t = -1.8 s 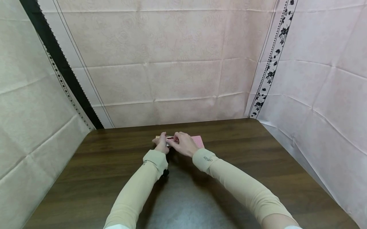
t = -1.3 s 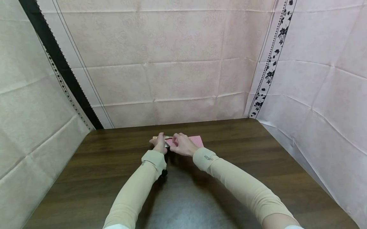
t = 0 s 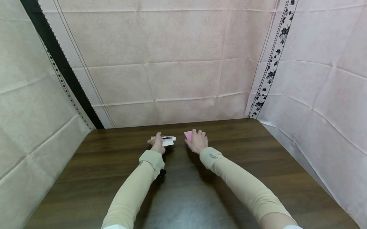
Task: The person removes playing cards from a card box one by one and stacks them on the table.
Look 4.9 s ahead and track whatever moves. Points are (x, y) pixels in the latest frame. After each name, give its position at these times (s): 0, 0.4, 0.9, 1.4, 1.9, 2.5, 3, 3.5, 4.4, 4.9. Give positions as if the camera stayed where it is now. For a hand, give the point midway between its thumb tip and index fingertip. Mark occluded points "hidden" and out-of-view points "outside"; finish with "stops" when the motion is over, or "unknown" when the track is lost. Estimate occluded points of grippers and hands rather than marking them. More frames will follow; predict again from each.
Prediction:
pink-backed playing card: (189, 135) (194, 137) (194, 139) (193, 140) (193, 140) (195, 141) stops
right hand: (188, 137) (193, 137) (193, 139) (192, 141) (192, 141) (185, 136) (171, 138) (172, 139) (170, 139) (168, 141)

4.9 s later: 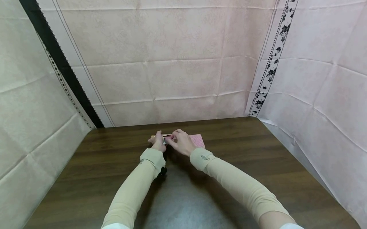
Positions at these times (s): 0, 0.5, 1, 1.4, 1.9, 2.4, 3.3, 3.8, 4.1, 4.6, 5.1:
pink-backed playing card: (170, 138) (171, 140) (180, 138) (190, 135) (194, 137) (193, 139) (198, 139) stops
left hand: (154, 136) (153, 136) (148, 138) (150, 138) (151, 137) (151, 137) (157, 135) (161, 133) (162, 132) (154, 136) (156, 135)
right hand: (168, 140) (169, 143) (180, 141) (190, 138) (193, 139) (193, 140) (175, 138) (172, 138) (173, 138) (171, 140) (169, 142)

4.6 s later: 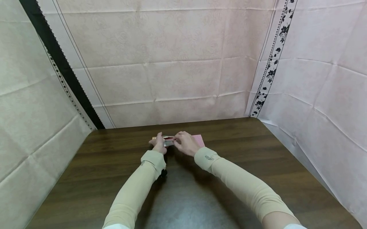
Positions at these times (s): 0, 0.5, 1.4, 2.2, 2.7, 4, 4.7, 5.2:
pink-backed playing card: (170, 139) (171, 140) (184, 134) (194, 137) (193, 139) (198, 140) stops
left hand: (154, 137) (156, 136) (153, 137) (155, 136) (155, 136) (161, 135) (163, 134) (160, 134)
right hand: (171, 141) (170, 143) (185, 138) (194, 138) (193, 141) (173, 139) (173, 139) (171, 141)

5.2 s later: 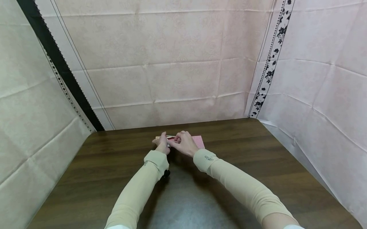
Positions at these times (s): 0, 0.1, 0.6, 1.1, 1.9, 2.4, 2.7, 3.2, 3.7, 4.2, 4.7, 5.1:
pink-backed playing card: (173, 141) (173, 141) (172, 142) (186, 135) (193, 138) (193, 139) (193, 139) (198, 141) stops
left hand: (159, 136) (160, 136) (154, 138) (151, 139) (152, 139) (153, 138) (153, 138) (157, 138) (161, 134) (155, 138) (155, 138) (151, 139)
right hand: (171, 143) (171, 143) (173, 146) (186, 142) (192, 140) (192, 141) (192, 141) (176, 138) (171, 140) (170, 142) (170, 145) (177, 145)

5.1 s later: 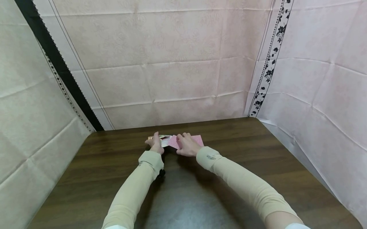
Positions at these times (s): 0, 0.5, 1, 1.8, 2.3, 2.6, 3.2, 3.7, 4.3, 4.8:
pink-backed playing card: (197, 140) (187, 146) (187, 146) (187, 146) hidden hidden hidden hidden hidden hidden
pink-backed playing card: (175, 142) (190, 137) (192, 137) (193, 139) (192, 139) (190, 139) (190, 139) (191, 140) stops
right hand: (176, 145) (190, 139) (192, 139) (192, 144) (190, 140) (190, 140) (189, 140) (190, 139) (192, 145) (190, 144)

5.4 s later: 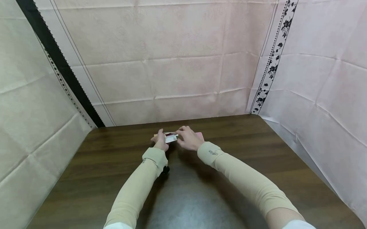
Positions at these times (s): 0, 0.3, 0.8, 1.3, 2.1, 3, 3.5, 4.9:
pink-backed playing card: hidden hidden hidden (172, 135) (172, 138) (194, 129) (194, 135) hidden
left hand: (156, 135) (158, 133) (163, 130) (158, 132) (155, 134) stops
right hand: (175, 136) (172, 136) (172, 137) (172, 137) (171, 141) (193, 132) (194, 137) (187, 134)

